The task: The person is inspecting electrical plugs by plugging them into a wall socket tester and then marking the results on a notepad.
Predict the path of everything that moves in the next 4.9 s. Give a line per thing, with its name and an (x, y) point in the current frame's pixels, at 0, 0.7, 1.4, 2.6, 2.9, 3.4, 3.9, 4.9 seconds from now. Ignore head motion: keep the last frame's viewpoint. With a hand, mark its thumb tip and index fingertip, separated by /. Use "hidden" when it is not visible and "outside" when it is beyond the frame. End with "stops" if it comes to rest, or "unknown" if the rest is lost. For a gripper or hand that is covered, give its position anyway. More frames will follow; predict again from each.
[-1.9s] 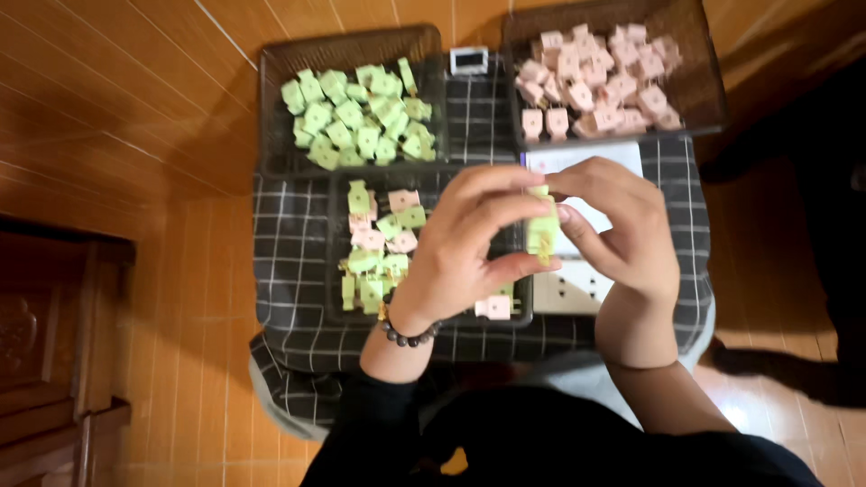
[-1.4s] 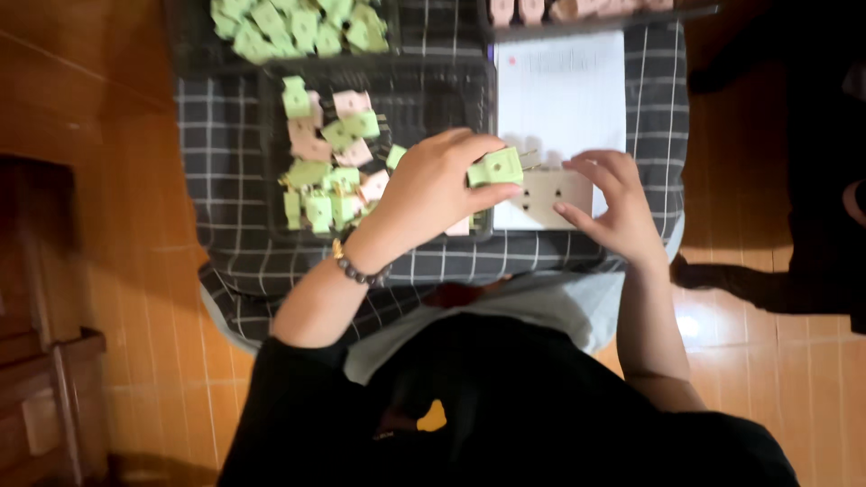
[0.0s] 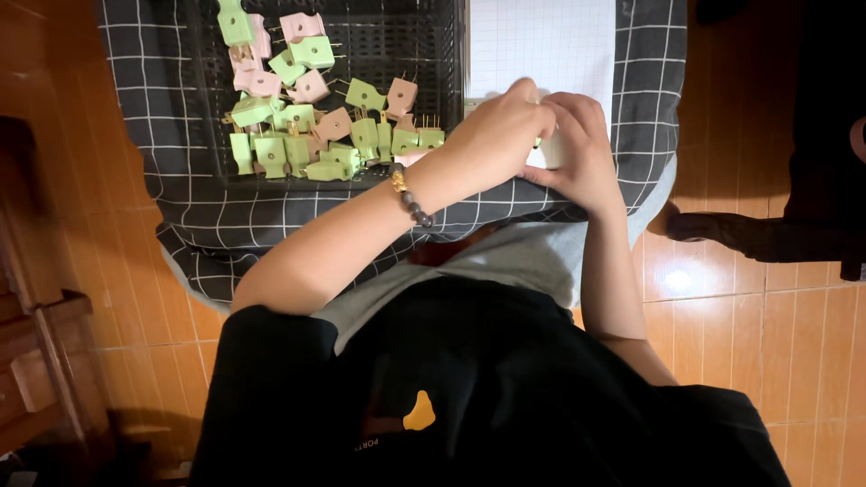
pen with green end: hidden hidden hidden (647, 59) outside outside outside (522, 93)
left hand: (544, 134)/(535, 150) (537, 132)/(549, 112) outside (551, 272)/(541, 272) (538, 264)/(528, 271) (534, 276)/(526, 279) (533, 277)/(525, 282) (503, 288)/(528, 278)
right hand: (513, 167)/(536, 110) (515, 172)/(541, 107) (551, 153)/(546, 113) (621, 44)/(633, 42) outside outside outside (597, 91)/(591, 69)

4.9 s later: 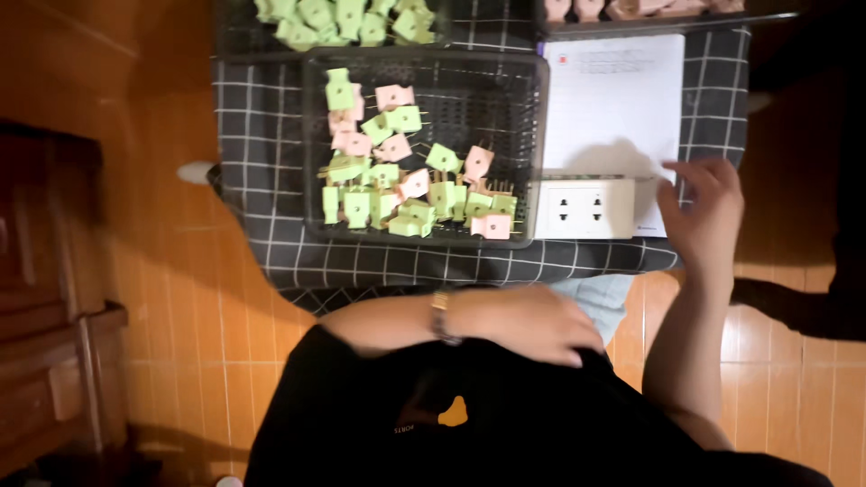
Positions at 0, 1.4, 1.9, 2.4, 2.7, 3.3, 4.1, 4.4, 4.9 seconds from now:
green electrical plug: (405, 119) (581, 133) (582, 140) (576, 136) (558, 153) (565, 145) (591, 142) (591, 151) (581, 153)
left hand: (578, 361)/(599, 352) (550, 152)/(554, 103) (552, 147)/(554, 78) (545, 142)/(550, 91) (544, 127)/(564, 92) (565, 171)/(573, 66) (576, 184)/(599, 88) (578, 183)/(582, 94) (564, 221)/(543, 114)
right hand: (670, 184)/(665, 163) (588, 165)/(619, 89) (596, 168)/(635, 82) (581, 176)/(616, 82) (558, 188)/(565, 127) (599, 170)/(628, 85) (619, 182)/(643, 99) (623, 166)/(644, 111) (612, 165)/(622, 117)

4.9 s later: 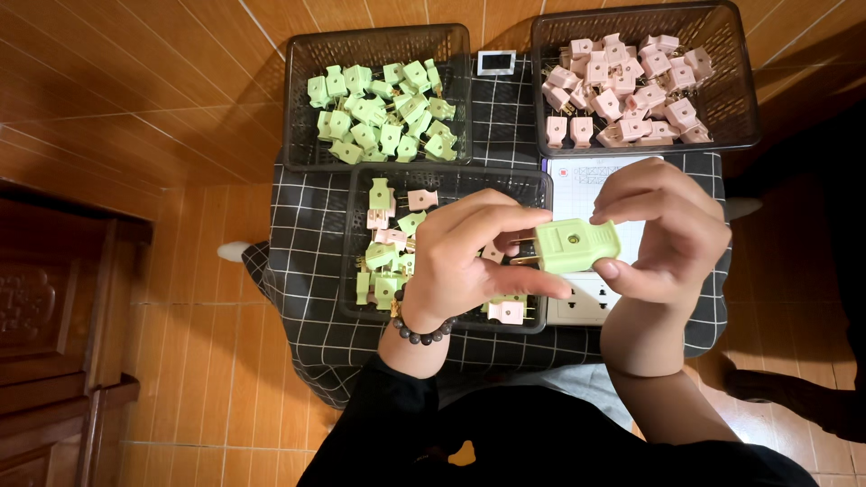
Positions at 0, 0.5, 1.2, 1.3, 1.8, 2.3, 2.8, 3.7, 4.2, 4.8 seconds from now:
green electrical plug: (576, 243) (582, 227) (589, 232) (590, 236) (588, 233) (575, 216) (589, 205) (579, 223) (495, 256) (554, 272)
left hand: (561, 296)/(541, 219) (566, 254)/(553, 212) (569, 252)/(566, 189) (566, 264)/(562, 195) (558, 261)/(558, 210) (576, 259)/(563, 207) (553, 226)/(559, 199) (560, 245)/(580, 203) (515, 282)/(511, 234) (590, 307)/(570, 284)
right hand: (595, 256)/(601, 221) (601, 236)/(614, 204) (591, 274)/(621, 227) (608, 273)/(629, 221) (612, 265)/(621, 226) (595, 201)/(583, 171) (614, 214)/(616, 167) (607, 192)/(565, 168) (616, 292)/(636, 237) (581, 323)/(608, 266)

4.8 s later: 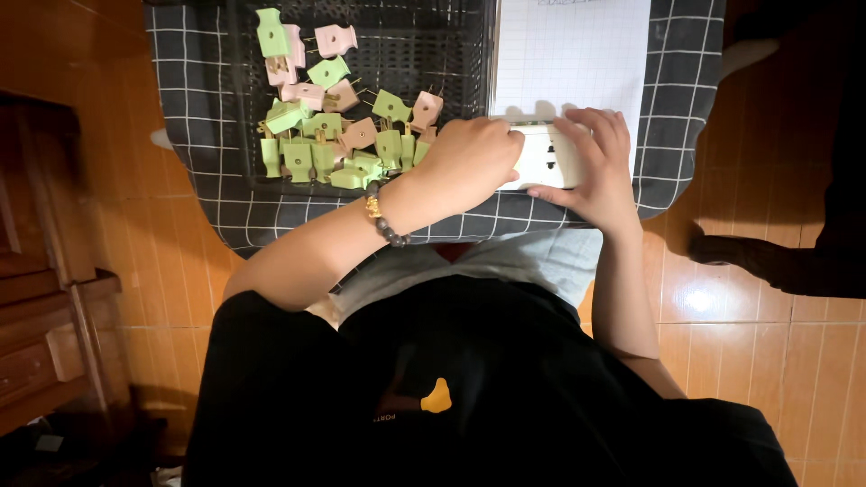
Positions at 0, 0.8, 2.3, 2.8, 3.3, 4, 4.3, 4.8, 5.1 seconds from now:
green electrical plug: (463, 123) (551, 148) hidden hidden hidden hidden hidden hidden hidden
pen with green end: (539, 122) hidden hidden (566, 119) (760, 89) outside (674, 4) (664, 13) (671, 14)
left hand: (527, 172)/(508, 147) (547, 165)/(553, 132) (458, 51)/(426, 85) (517, 295)/(567, 229) (539, 310)/(559, 295) (528, 286)/(521, 289) (533, 283)/(526, 288) (535, 292)/(527, 297) (537, 295)/(529, 300)
right hand: (520, 193)/(556, 122) (521, 191)/(560, 130) (526, 202)/(565, 118) (607, 144)/(603, 112) (722, 37)/(735, 50) outside outside outside outside

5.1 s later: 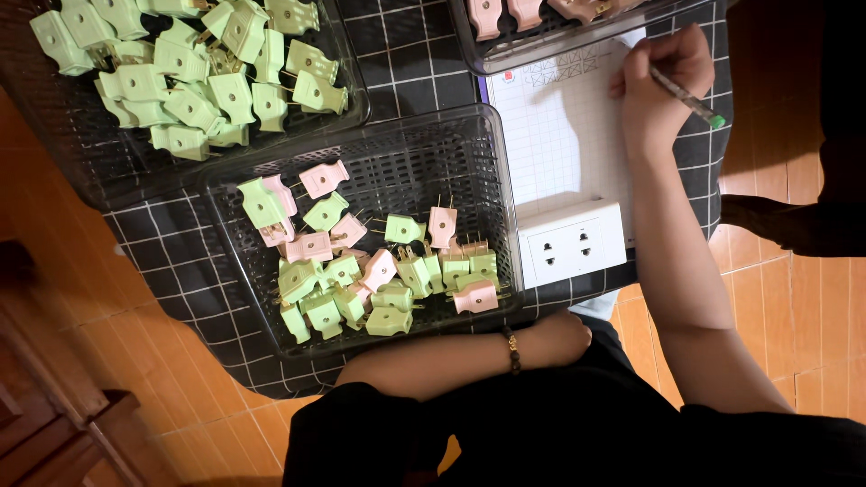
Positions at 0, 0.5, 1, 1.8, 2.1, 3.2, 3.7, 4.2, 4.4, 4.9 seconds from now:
green electrical plug: (402, 229) (402, 229) (402, 229) (402, 229) (402, 231) (593, 365) (583, 368) (583, 366) (576, 365) (592, 363)
pen with green end: (679, 92) (571, 147) (588, 217) (588, 217) (588, 217) hidden hidden hidden hidden hidden
left hand: (576, 343)/(569, 347) (571, 338)/(562, 342) (584, 369)/(582, 350) outside outside/(598, 479) (573, 484)/outside (564, 411)/(593, 451) (568, 476)/outside (558, 486)/outside outside/(571, 471)
right hand: (637, 49)/(651, 64) (624, 134)/(601, 132) (429, 273)/(408, 259) (440, 290)/(408, 280) (426, 262)/(399, 251) (648, 481)/(754, 486) outside/(666, 486) outside/(677, 436) outside/(666, 435) outside/(660, 430)

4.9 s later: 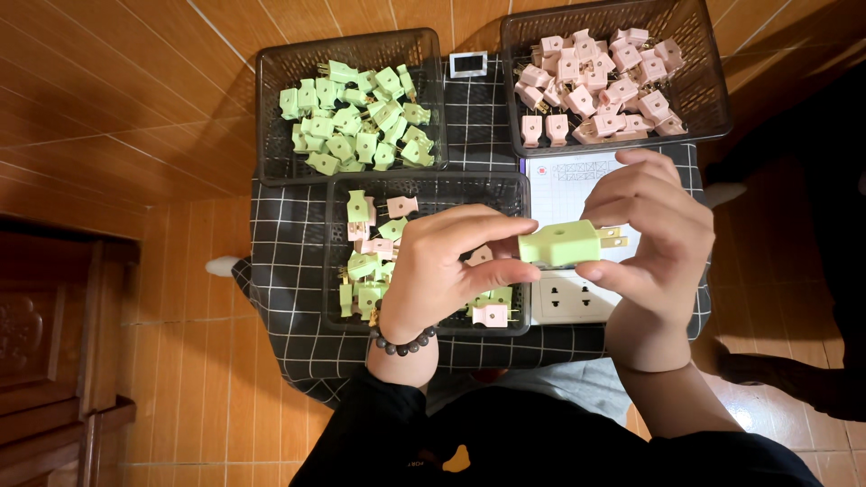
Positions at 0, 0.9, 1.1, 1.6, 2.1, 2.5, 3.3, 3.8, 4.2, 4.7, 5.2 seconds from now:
green electrical plug: (560, 243) (550, 233) (554, 240) (547, 231) (560, 251) (539, 230) (544, 231) (541, 225) (539, 233) (548, 244) (555, 245)
left hand: (535, 280)/(531, 227) (530, 256)/(520, 207) (534, 271)/(522, 220) (543, 254)/(540, 197) (553, 275)/(556, 219) (541, 248)/(530, 201) (558, 278)/(519, 211) (531, 249)/(520, 170) (535, 260)/(511, 171) (539, 277)/(527, 217) (554, 261)/(551, 217)
right hand: (579, 266)/(585, 233) (564, 259)/(575, 203) (575, 268)/(574, 223) (564, 251)/(580, 199) (556, 272)/(548, 204) (566, 266)/(581, 199) (580, 233)/(564, 200) (553, 258)/(578, 215) (556, 264)/(571, 218) (573, 275)/(583, 233) (542, 281)/(557, 250)

